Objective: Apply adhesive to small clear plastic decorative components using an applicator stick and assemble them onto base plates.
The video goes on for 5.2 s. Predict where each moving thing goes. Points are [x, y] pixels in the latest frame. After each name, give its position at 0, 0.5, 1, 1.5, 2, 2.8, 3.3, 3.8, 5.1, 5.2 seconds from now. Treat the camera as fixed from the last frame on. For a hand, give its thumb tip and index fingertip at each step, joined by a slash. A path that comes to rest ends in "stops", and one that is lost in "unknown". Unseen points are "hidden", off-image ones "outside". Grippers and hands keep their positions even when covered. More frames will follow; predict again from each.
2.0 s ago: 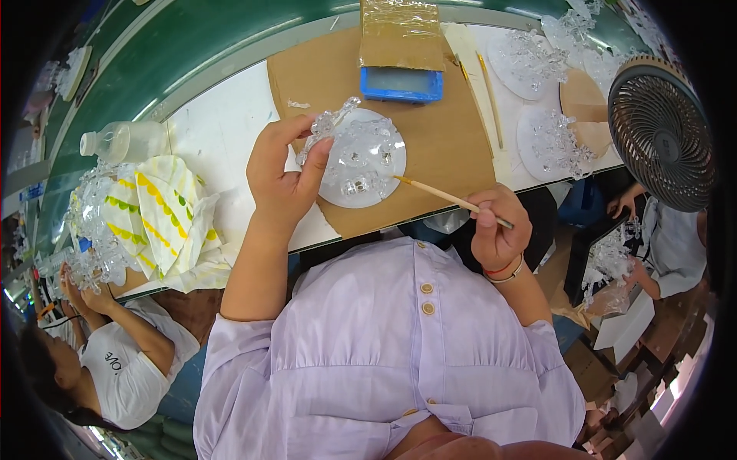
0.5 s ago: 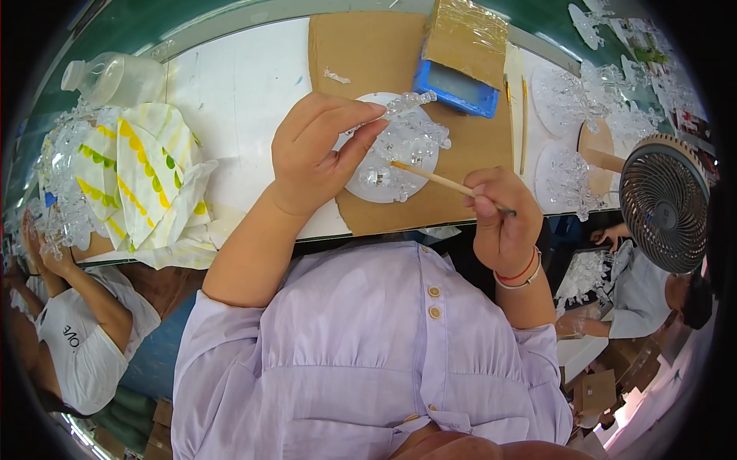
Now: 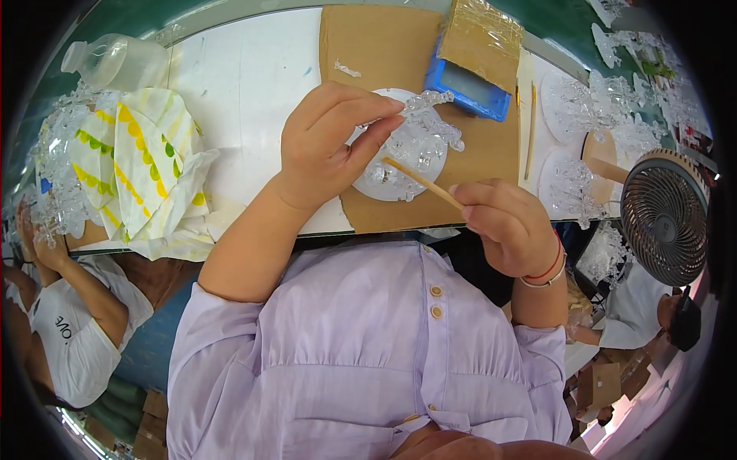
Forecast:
wooden applicator brush: [438, 191] [408, 194] [418, 191] [434, 157] [468, 179] [543, 132] [550, 135] [549, 206] [456, 173] [466, 177]
left hand: [393, 120]/[393, 106] [398, 121]/[401, 108] [398, 120]/[400, 107] [391, 122]/[396, 108] [392, 124]/[396, 106] [376, 122]/[379, 105] [366, 114]/[374, 100] [373, 114]/[380, 102] stops
right hand: [470, 211]/[470, 211] [426, 232]/[431, 236] [440, 228]/[450, 227] [432, 159]/[447, 159] [480, 173]/[490, 178] [581, 160]/[581, 155] [594, 165]/[592, 159] [610, 270]/[606, 263] [474, 194]/[482, 187] [483, 192]/[491, 188]

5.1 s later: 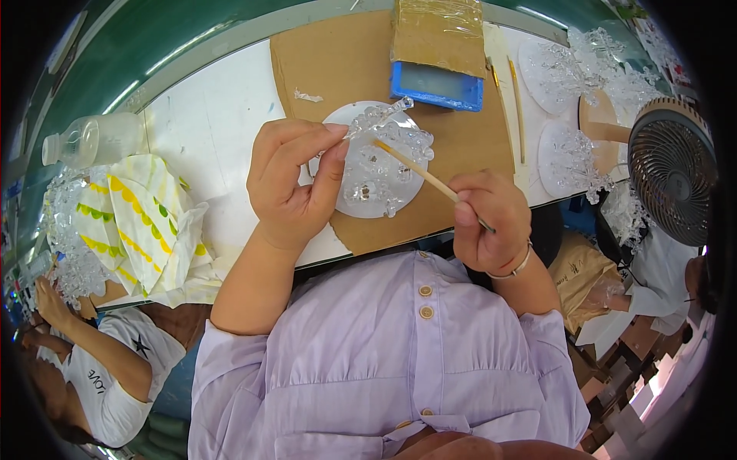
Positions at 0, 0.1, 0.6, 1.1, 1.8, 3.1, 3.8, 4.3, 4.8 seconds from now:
wooden applicator brush: [433, 182] [443, 185] [415, 178] [443, 209] [459, 165] [482, 164] [487, 165] [488, 182] [485, 199]
left hand: [339, 143]/[338, 130] [340, 142]/[339, 132] [342, 142]/[340, 131] [343, 141]/[342, 130] [340, 138]/[339, 128] [330, 141]/[320, 127] [332, 136]/[316, 127] [331, 135]/[313, 126] [315, 150]/[297, 147]
right hand: [456, 200]/[463, 191] [465, 197]/[473, 191] [426, 209]/[443, 204] [464, 221]/[475, 224] [470, 160]/[483, 161] [489, 168]/[499, 165] [498, 175]/[507, 174] [502, 193]/[510, 191] [495, 210]/[501, 208]

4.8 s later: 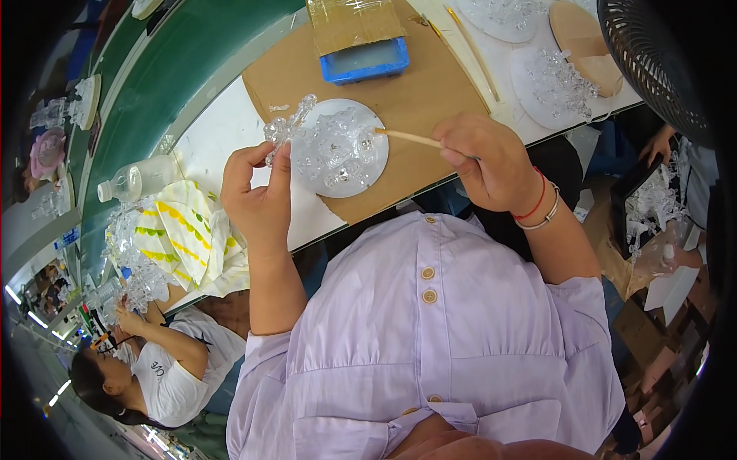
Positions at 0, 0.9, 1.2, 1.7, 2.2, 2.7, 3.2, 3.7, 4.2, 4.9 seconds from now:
wooden applicator brush: [426, 141] [400, 183] [421, 170] [419, 147] [421, 156] [426, 150] [429, 166] [418, 168] [417, 184] [413, 173]
left hand: [285, 147]/[271, 148] [289, 148]/[267, 122] [286, 144]/[273, 124] [281, 161]/[261, 137] [277, 167]/[260, 143] [274, 165]/[258, 145] [272, 160]/[258, 144] [280, 169]/[263, 152] [287, 170]/[263, 149] [317, 196]/[286, 187]
right hand: [445, 150]/[445, 145] [433, 206]/[428, 202] [455, 181]/[460, 178] [442, 152]/[442, 144] [442, 160]/[443, 151] [444, 156]/[444, 149] [447, 172]/[448, 166] [439, 175]/[440, 172] [441, 195]/[441, 191] [436, 190]/[434, 183]

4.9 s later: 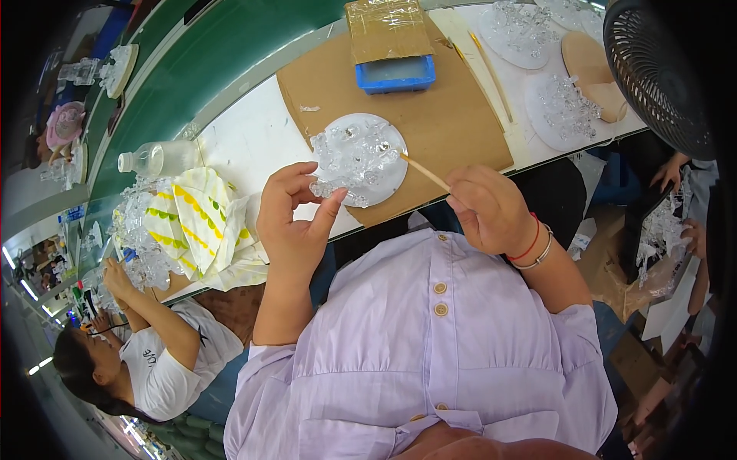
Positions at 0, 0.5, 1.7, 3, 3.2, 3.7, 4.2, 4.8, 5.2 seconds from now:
wooden applicator brush: [433, 178] [435, 186] [451, 71] [422, 148] [421, 157] [422, 152] [428, 162] [422, 164] [416, 179]
clear cross ornament on white round base: [358, 160] [357, 165] [340, 140] [340, 141] [342, 143] [346, 145] [348, 152] [353, 157] [354, 157]
left hand: [339, 193]/[311, 180] [347, 205]/[316, 178] [336, 177]/[315, 159] [322, 179]/[301, 154] [313, 178]/[293, 151] [317, 180]/[304, 160] [324, 188]/[309, 178] [347, 193]/[331, 189] [358, 195]/[342, 192]
right hand: [453, 196]/[452, 187] [456, 197]/[457, 194] [481, 75]/[483, 67] [439, 156]/[438, 150] [438, 162]/[436, 156] [443, 154]/[442, 153] [446, 165]/[446, 164] [444, 173]/[444, 172] [442, 193]/[442, 194]

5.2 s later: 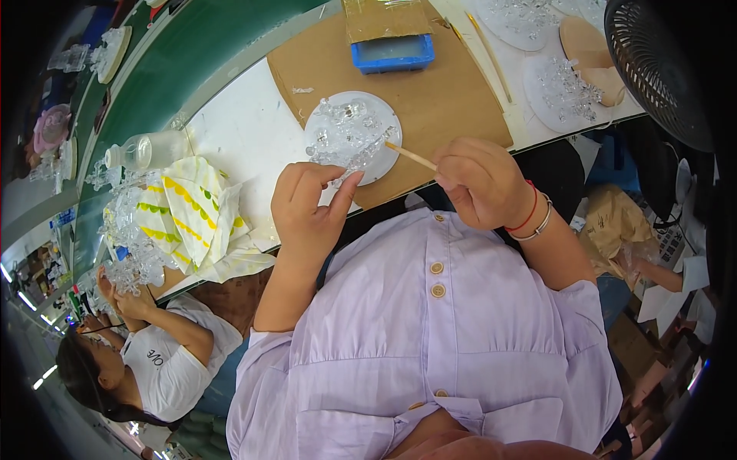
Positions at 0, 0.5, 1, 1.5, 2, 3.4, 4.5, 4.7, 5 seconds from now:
wooden applicator brush: [417, 159] [421, 170] [429, 155] [438, 150] [451, 159] [456, 47] stops
clear cross ornament on white round base: [351, 138] [352, 139] [355, 142] [360, 143] [365, 131] [355, 131] stops
clear cross ornament on white round base: [101, 172] [101, 172] [101, 172] [101, 172] [101, 172] [101, 172] [194, 67] [209, 97] [234, 132]
left hand: [356, 177]/[340, 174] [347, 188]/[334, 175] [363, 192]/[350, 180] [368, 189]/[348, 164] [373, 168]/[366, 149] [341, 141]/[321, 105] [197, 107]/[188, 97] [199, 132]/[190, 124] [217, 146]/[199, 133]
right hand: [444, 173]/[444, 173] [445, 179]/[448, 180] [453, 173]/[453, 176] [457, 161]/[456, 162] [478, 171]/[479, 171] [488, 37]/[483, 39] [487, 43]/[485, 44] [484, 42]/[483, 42] [480, 41]/[482, 41]

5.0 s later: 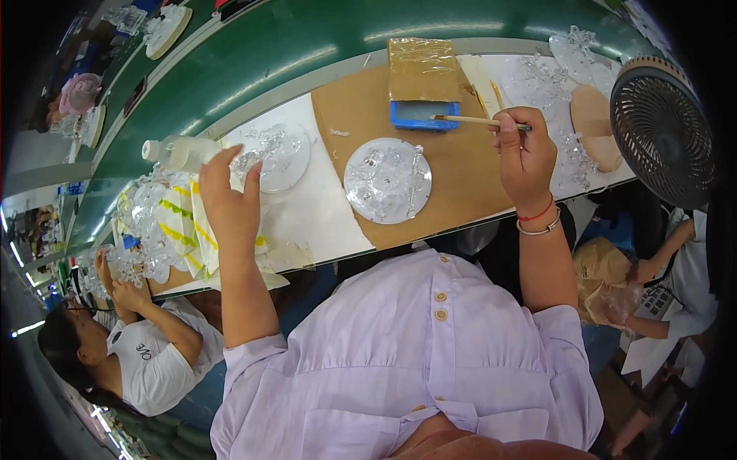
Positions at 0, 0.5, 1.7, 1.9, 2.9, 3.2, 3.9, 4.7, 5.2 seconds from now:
wooden applicator brush: [481, 121] [474, 115] [483, 123] [488, 126] [451, 208] [458, 204] [456, 176] [460, 185] [457, 211]
left hand: [255, 166]/[242, 150] [388, 218]/[391, 194] [381, 199]/[377, 188] [378, 198]/[376, 187] [374, 198]/[371, 185] [375, 199]/[372, 186] [374, 200]/[372, 187] [376, 201]/[376, 189] [385, 208]/[383, 196]
right hand: [502, 117]/[503, 116] [487, 112]/[492, 111] [507, 128]/[506, 123] [514, 135]/[514, 129] [463, 214]/[466, 208] [469, 209]/[472, 204] [470, 187]/[472, 182] [476, 195]/[478, 191] [468, 215]/[470, 214]

